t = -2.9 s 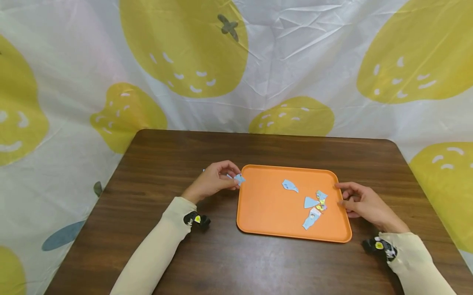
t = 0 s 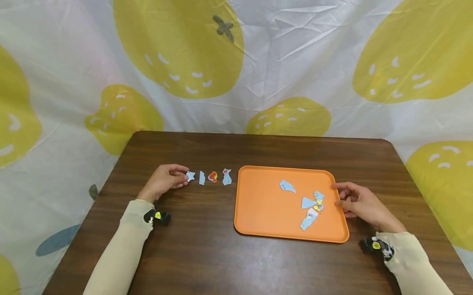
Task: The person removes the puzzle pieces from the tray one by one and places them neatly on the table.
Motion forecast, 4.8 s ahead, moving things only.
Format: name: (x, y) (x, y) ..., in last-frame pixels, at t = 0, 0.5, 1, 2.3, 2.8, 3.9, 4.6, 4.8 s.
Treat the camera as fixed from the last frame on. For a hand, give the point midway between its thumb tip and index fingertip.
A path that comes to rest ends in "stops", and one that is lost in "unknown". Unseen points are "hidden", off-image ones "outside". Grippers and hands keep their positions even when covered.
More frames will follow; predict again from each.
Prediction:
left hand: (194, 173) (193, 172) (193, 164) (233, 161) (254, 164) (287, 174) (287, 182) (286, 182)

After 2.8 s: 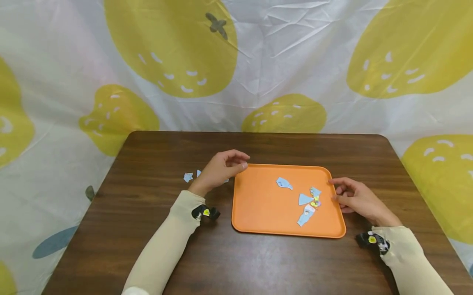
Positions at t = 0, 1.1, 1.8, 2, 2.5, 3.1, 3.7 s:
left hand: (250, 162) (283, 171) (284, 179) (283, 179) (284, 183) (285, 179) (285, 174)

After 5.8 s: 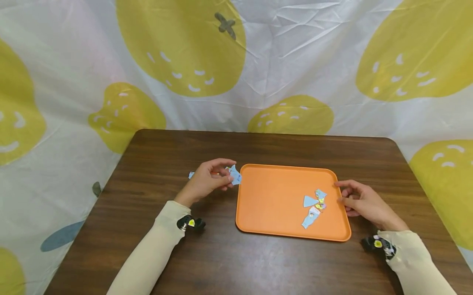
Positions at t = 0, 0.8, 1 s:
pointed oblong light blue puzzle piece: (235, 176) (210, 171) (202, 172)
left hand: (238, 170) (212, 167) (206, 168)

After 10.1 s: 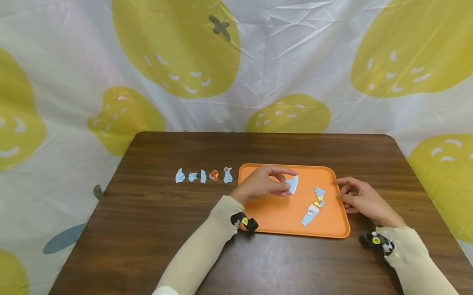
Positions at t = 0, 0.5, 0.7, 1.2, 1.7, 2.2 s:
triangular light blue puzzle piece: (293, 184) (275, 177) (271, 176) (255, 174) (237, 172) (221, 169)
left hand: (293, 180) (276, 173) (272, 172) (258, 170) (240, 168) (224, 166)

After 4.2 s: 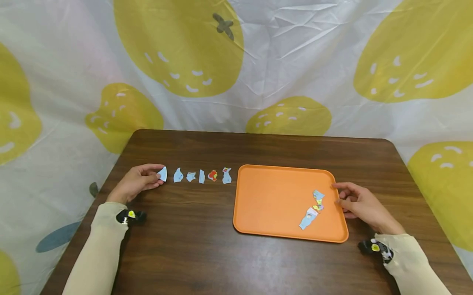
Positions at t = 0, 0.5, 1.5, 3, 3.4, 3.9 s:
left hand: (169, 170) (170, 173) (166, 168) (194, 162) (211, 163) (239, 164)

